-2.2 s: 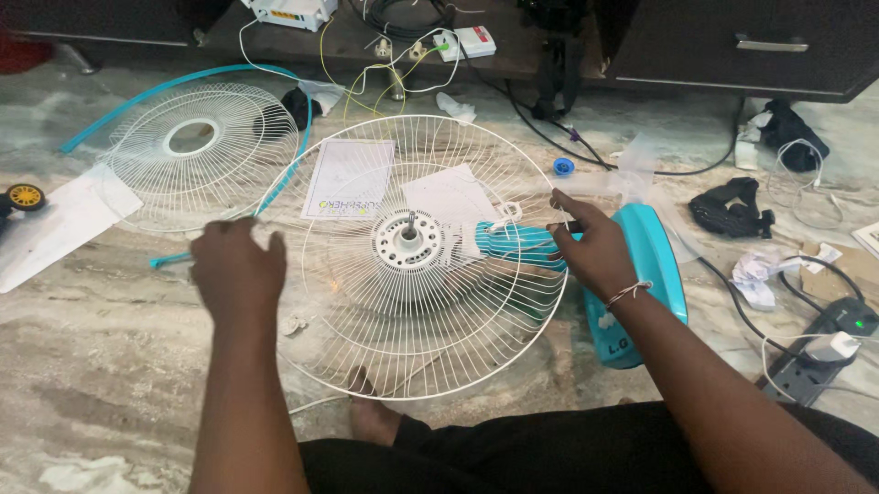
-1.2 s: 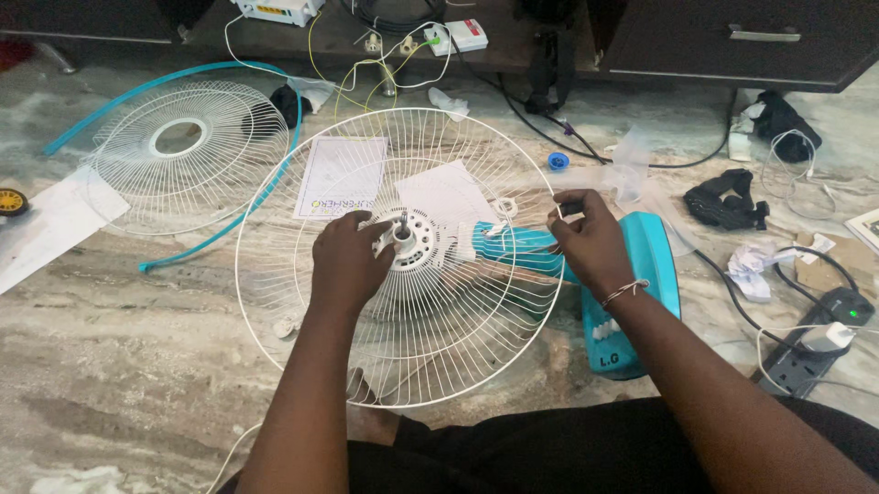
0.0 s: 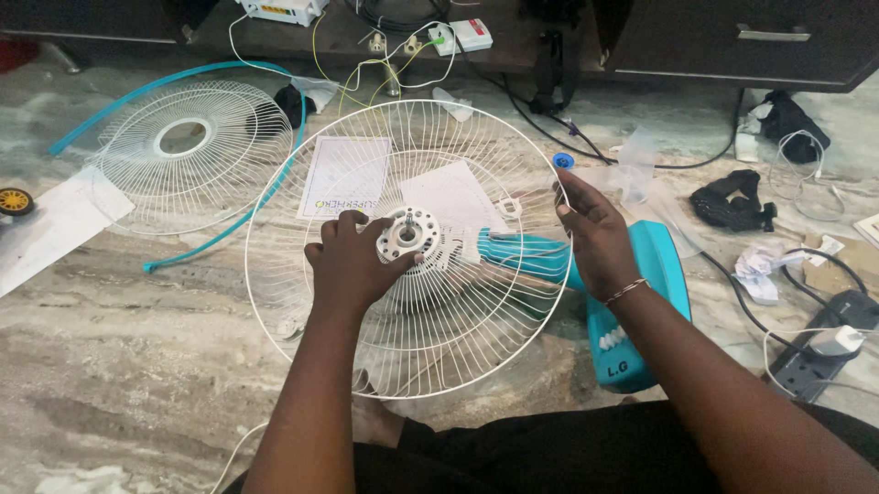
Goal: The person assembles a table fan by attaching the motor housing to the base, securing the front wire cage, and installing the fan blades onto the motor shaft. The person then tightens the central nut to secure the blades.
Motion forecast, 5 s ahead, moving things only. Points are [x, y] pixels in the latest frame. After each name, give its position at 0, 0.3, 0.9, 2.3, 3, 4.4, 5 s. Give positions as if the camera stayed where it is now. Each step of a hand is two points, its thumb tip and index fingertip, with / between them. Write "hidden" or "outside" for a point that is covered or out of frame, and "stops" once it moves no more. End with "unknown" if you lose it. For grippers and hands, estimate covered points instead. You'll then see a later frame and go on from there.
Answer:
teal table fan base with motor: [622, 290] [622, 290] [622, 290] [621, 276] [615, 268] [629, 280] [631, 261]
right hand: [561, 211]/[561, 177] [551, 216]/[556, 178] [556, 208]/[559, 201] [513, 283]/[506, 241] [505, 280]/[505, 241] [555, 236]/[555, 227] [525, 267]/[524, 234]

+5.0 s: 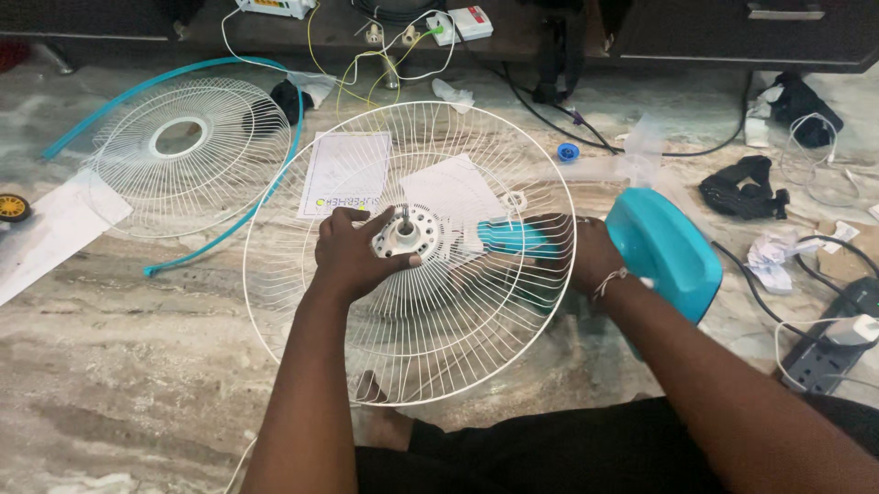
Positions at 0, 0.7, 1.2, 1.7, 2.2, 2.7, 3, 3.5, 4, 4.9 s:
white plastic lock nut: [515, 200] [515, 200] [515, 200] [515, 200] [515, 200] [515, 200] [515, 200] [515, 200] [529, 188] [554, 165]
left hand: [420, 267]/[394, 214] [419, 267]/[394, 212] [422, 272]/[395, 217] [420, 263]/[393, 220] [411, 260]/[387, 220] [439, 250]/[406, 210] [434, 253]/[407, 217] [437, 252]/[411, 211] [439, 259]/[409, 233] [442, 258]/[416, 227]
right hand: [534, 262]/[533, 227] [545, 264]/[538, 233] [488, 192]/[486, 172] [460, 255]/[451, 224] [458, 244]/[446, 215] [460, 240]/[443, 210] [470, 244]/[458, 202] [557, 184]/[553, 180] [512, 234]/[503, 205] [560, 162]/[552, 172]

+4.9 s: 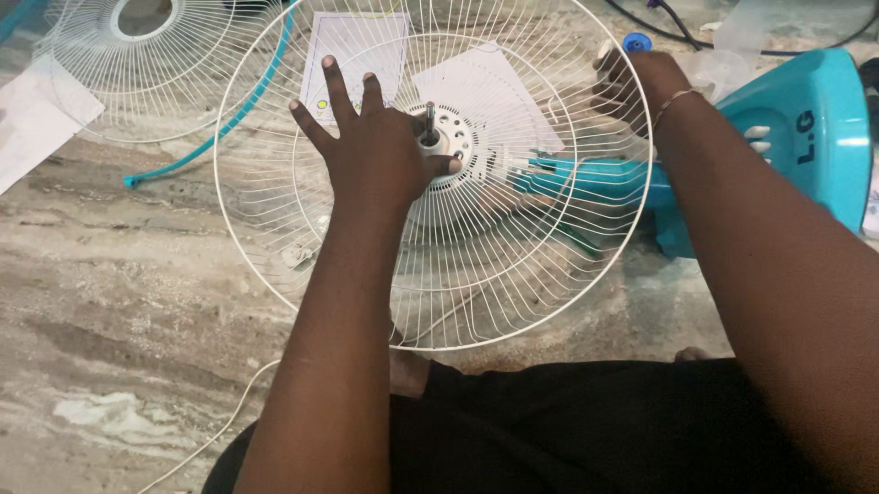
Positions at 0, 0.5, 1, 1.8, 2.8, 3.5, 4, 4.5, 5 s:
white plastic lock nut: [606, 55] [540, 68] [440, 87] [412, 108] [421, 127] [424, 132] [426, 133] [431, 130] [434, 124]
left hand: [461, 174]/[430, 136] [456, 168]/[426, 118] [453, 168]/[421, 119] [446, 167]/[408, 124] [433, 176]/[407, 121] [429, 172]/[408, 128] [436, 177]/[408, 123] [429, 156]/[408, 119] [429, 155]/[398, 123]
right hand: [612, 51]/[600, 66] [553, 10]/[567, 1] [444, 112]/[436, 64] [425, 126]/[425, 74] [428, 154]/[419, 107] [440, 168]/[413, 109] [426, 177]/[416, 109] [418, 161]/[439, 109] [426, 156]/[432, 101]

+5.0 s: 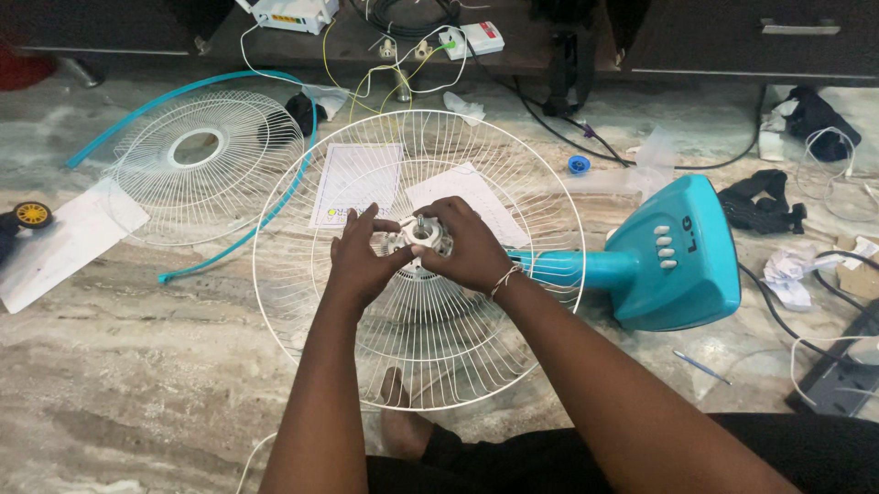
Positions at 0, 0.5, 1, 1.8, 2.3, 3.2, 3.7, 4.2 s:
left hand: [419, 253]/[395, 229] [412, 255]/[403, 224] [403, 240]/[395, 235] [399, 243]/[395, 229] [409, 243]/[398, 228] [404, 237]/[397, 229] [393, 247]/[382, 201] [393, 253]/[372, 189]
right hand: [417, 255]/[422, 215] [413, 258]/[427, 227] [410, 262]/[437, 215] [409, 261]/[425, 223] [407, 269]/[429, 218] [406, 256]/[427, 220] [437, 210]/[452, 184] [460, 196]/[456, 183]

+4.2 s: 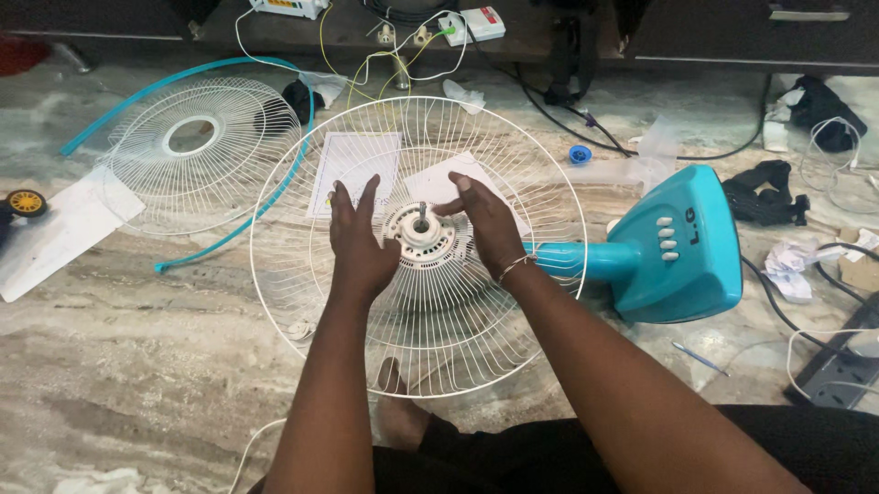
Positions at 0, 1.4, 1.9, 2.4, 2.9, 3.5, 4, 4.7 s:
left hand: [395, 243]/[373, 178] [417, 250]/[373, 189] [381, 237]/[380, 183] [408, 243]/[386, 191] [409, 239]/[397, 208] [424, 253]/[401, 217] [405, 237]/[407, 210] [405, 241]/[400, 215]
right hand: [464, 184]/[458, 171] [463, 179]/[457, 171] [467, 184]/[459, 176] [405, 245]/[429, 217] [425, 236]/[436, 193] [423, 237]/[444, 207] [416, 247]/[423, 191] [418, 251]/[442, 214]

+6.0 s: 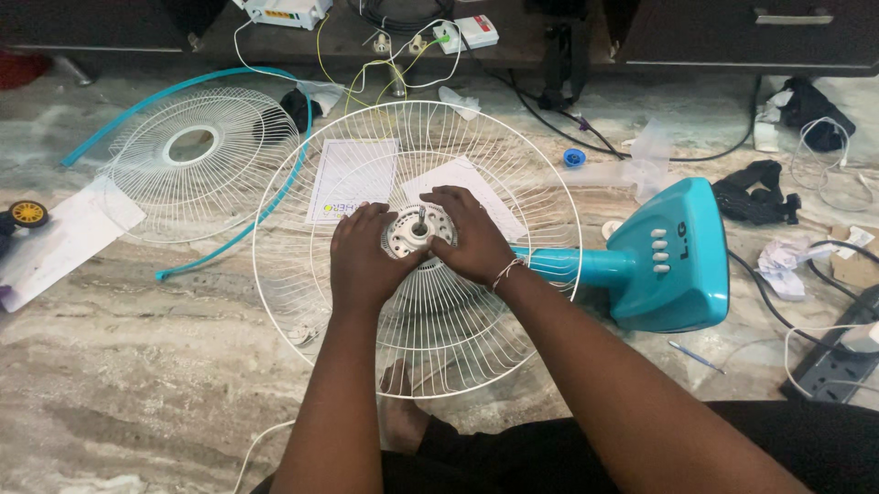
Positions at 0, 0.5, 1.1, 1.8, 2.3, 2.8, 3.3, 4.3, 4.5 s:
left hand: [430, 251]/[392, 215] [430, 249]/[397, 215] [417, 252]/[402, 217] [404, 242]/[392, 211] [398, 236]/[394, 212] [392, 230]/[393, 220] [427, 254]/[396, 213] [413, 253]/[399, 212] [412, 252]/[401, 212]
right hand: [432, 244]/[431, 208] [421, 243]/[430, 210] [423, 224]/[440, 221] [426, 225]/[446, 233] [427, 223]/[434, 214] [430, 225]/[433, 218] [425, 226]/[438, 214] [427, 226]/[446, 227] [429, 224]/[445, 230]

